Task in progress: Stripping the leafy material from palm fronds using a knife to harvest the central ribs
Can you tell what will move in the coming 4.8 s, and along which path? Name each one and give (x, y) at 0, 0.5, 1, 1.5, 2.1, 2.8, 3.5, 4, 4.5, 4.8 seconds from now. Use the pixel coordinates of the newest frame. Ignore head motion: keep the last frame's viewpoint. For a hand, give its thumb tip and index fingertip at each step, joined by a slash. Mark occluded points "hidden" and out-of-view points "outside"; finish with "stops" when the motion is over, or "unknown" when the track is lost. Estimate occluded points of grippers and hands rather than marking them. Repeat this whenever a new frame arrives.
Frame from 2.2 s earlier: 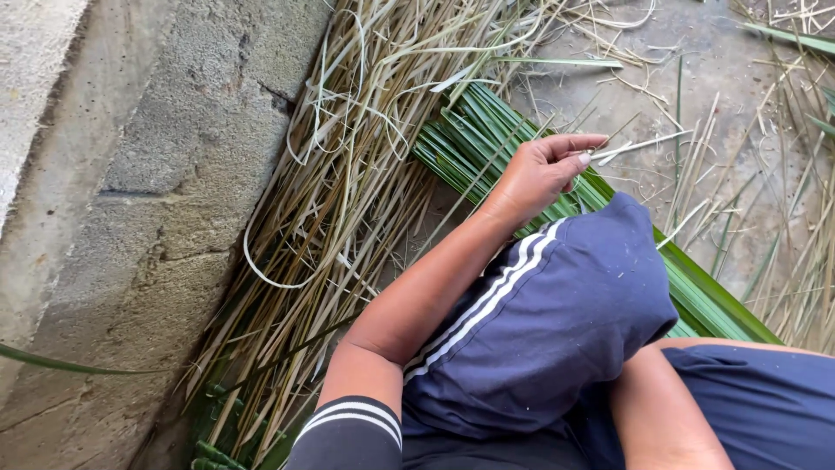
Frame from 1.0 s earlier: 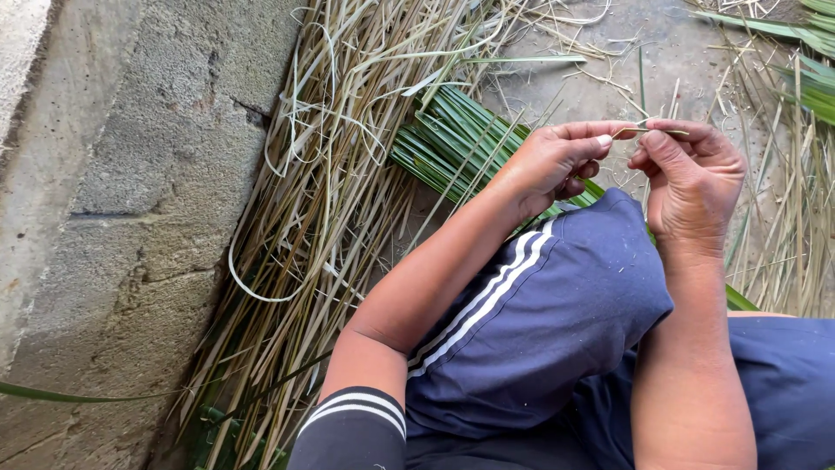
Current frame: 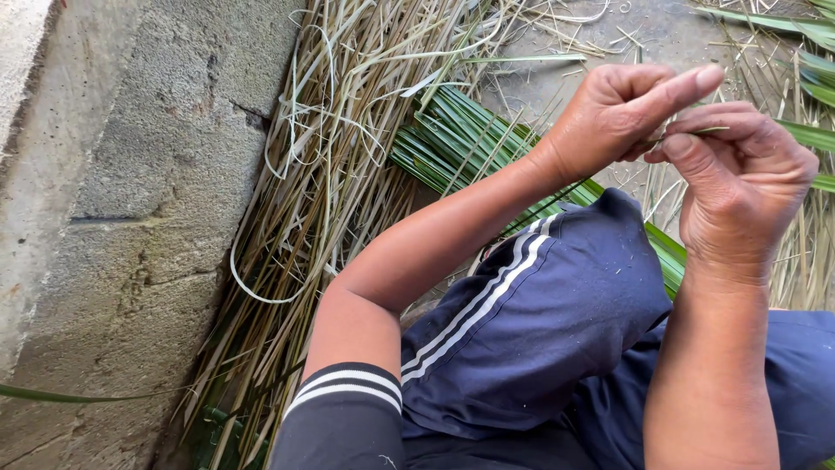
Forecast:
long green palm leaf strip: (672, 133) (644, 133) (630, 150) (619, 142) (656, 110) (621, 129) (616, 123) (620, 124) (610, 128) (609, 137)
left hand: (695, 83)/(644, 134) (637, 43)/(612, 123) (589, 47)/(585, 112) (574, 39)/(580, 101) (613, 35)/(615, 92) (591, 31)/(603, 77) (604, 41)/(601, 85) (617, 41)/(617, 94) (593, 38)/(597, 84) (604, 20)/(615, 73)
right hand: (672, 141)/(690, 132) (656, 142)/(680, 131) (675, 148)/(677, 139) (596, 163)/(600, 147) (639, 117)/(641, 111) (597, 152)/(603, 144) (602, 143)/(615, 137) (610, 136)/(618, 126) (595, 149)/(607, 139) (596, 153)/(602, 139)

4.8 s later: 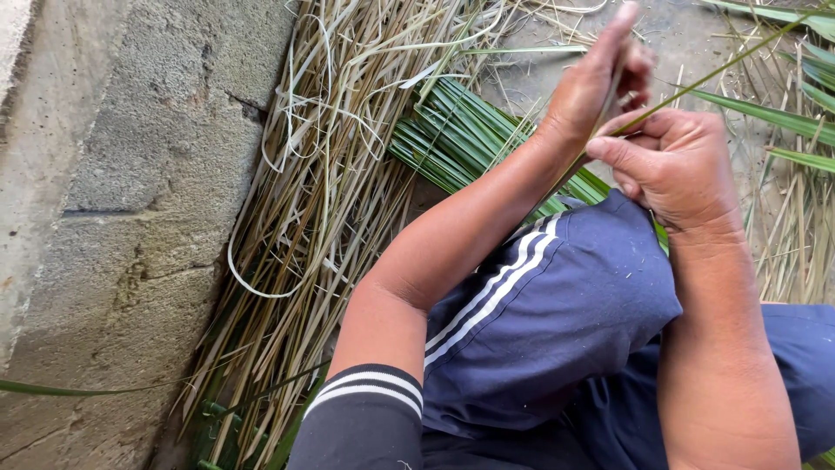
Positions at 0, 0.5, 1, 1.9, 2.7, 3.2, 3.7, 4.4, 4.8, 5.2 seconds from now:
long green palm leaf strip: (616, 133) (629, 113) (633, 121) (640, 116) (627, 127) (621, 120) (633, 119) (607, 136) (628, 115) (607, 128)
left hand: (614, 15)/(622, 69) (632, 36)/(638, 72) (641, 24)/(646, 73) (654, 32)/(664, 91) (645, 13)/(669, 62) (625, 26)/(626, 62) (647, 38)/(647, 86) (612, 16)/(621, 47) (648, 33)/(645, 81) (615, 26)/(616, 64)
right hand: (603, 149)/(609, 135) (621, 129)/(629, 114) (621, 132)/(630, 121) (631, 125)/(640, 114) (611, 140)/(620, 130) (609, 136)/(618, 127) (622, 128)/(632, 120) (590, 154)/(596, 145) (621, 125)/(628, 118) (596, 148)/(601, 137)

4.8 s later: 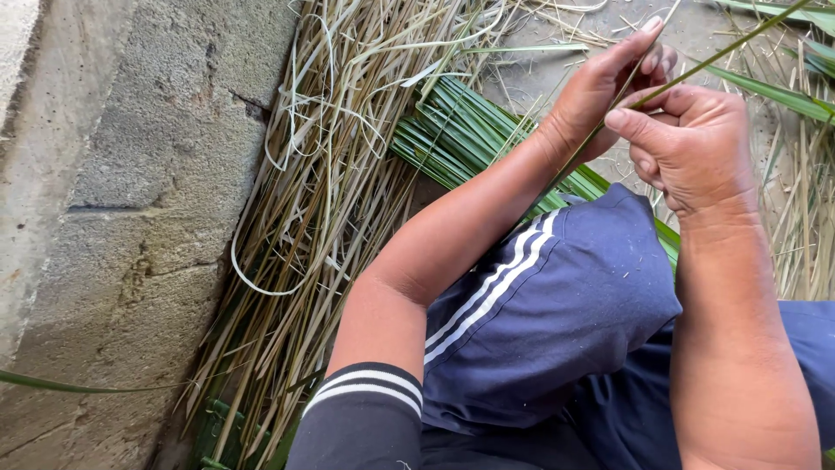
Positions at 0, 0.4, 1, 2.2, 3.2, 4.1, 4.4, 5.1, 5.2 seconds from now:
long green palm leaf strip: (628, 110) (606, 123) (630, 104) (633, 104) (633, 105) (636, 109) (620, 113) (606, 130) (622, 119)
left hand: (646, 26)/(644, 75) (614, 20)/(616, 58) (647, 26)/(642, 70) (638, 39)/(640, 79) (641, 34)/(638, 81) (645, 49)/(640, 97) (637, 41)/(631, 79) (622, 13)/(641, 51) (635, 25)/(646, 82)
right hand: (621, 120)/(628, 113) (596, 143)/(601, 132) (625, 115)/(632, 109) (625, 118)/(632, 110) (624, 118)/(632, 113) (617, 123)/(620, 116) (614, 128)/(626, 117) (596, 146)/(600, 137) (610, 133)/(617, 124)

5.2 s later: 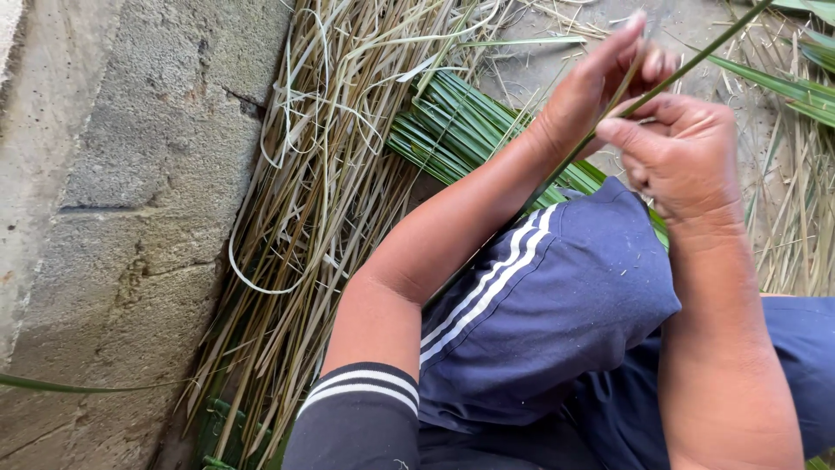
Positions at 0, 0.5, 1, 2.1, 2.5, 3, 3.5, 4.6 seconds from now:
long green palm leaf strip: (621, 115) (624, 109) (600, 132) (604, 130) (641, 111) (621, 119) (642, 108) (666, 85)
left hand: (633, 18)/(645, 77) (636, 32)/(636, 74) (613, 22)/(617, 52) (620, 16)/(623, 49) (652, 29)/(659, 81) (628, 20)/(634, 52) (648, 30)/(659, 75) (664, 29)/(677, 69)
right hand: (609, 130)/(616, 120) (615, 125)/(629, 115) (588, 152)/(590, 141) (597, 147)/(602, 138) (628, 123)/(635, 109) (609, 135)/(616, 125) (631, 118)/(638, 108) (659, 92)/(670, 72)

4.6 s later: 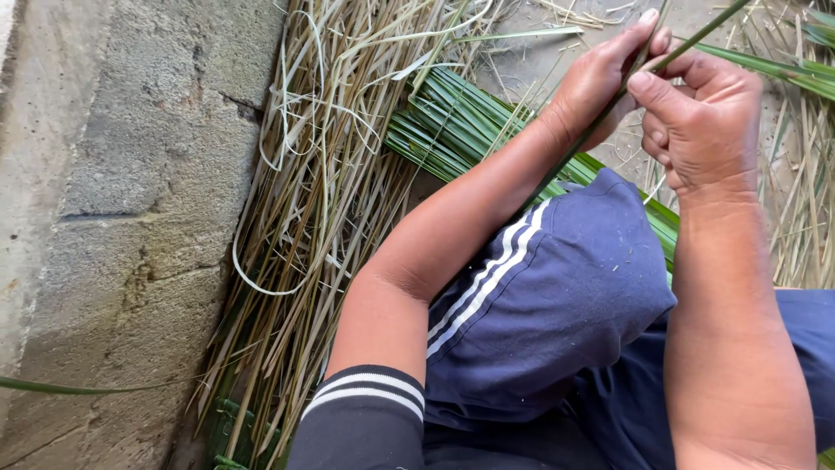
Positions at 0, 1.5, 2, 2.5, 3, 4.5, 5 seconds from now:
long green palm leaf strip: (648, 72) (599, 112) (625, 89) (590, 125) (609, 114) (593, 126) (613, 111)
left hand: (644, 15)/(660, 55) (608, 11)/(621, 40) (618, 38)/(629, 69) (594, 11)/(609, 45) (612, 44)/(620, 78) (628, 35)/(641, 69) (614, 71)/(621, 102)
right hand: (640, 79)/(650, 59) (589, 122)/(597, 114) (616, 96)/(621, 89) (577, 144)/(580, 129) (599, 123)/(607, 113) (577, 140)/(582, 123) (600, 123)/(608, 107)

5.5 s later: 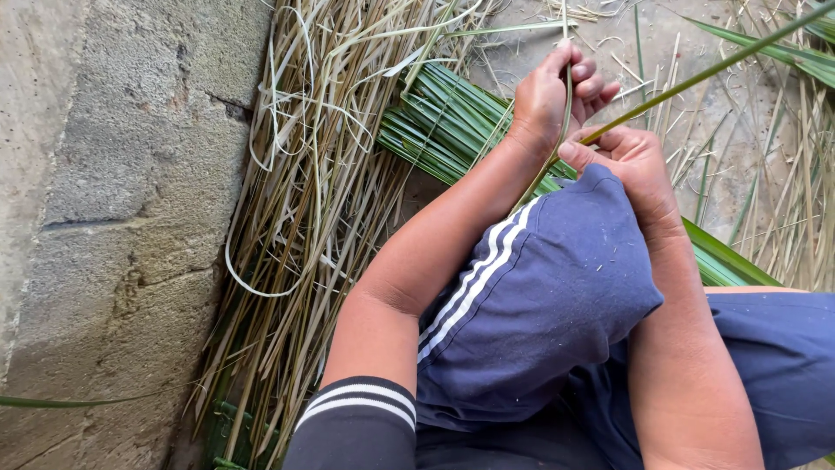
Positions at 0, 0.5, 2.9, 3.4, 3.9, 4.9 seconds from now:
left hand: (568, 41)/(576, 59) (564, 12)/(579, 39) (401, 224)/(403, 205) (417, 224)/(412, 210) (412, 234)/(405, 220) (418, 212)/(413, 199)
right hand: (573, 154)/(572, 146) (600, 134)/(589, 144) unknown

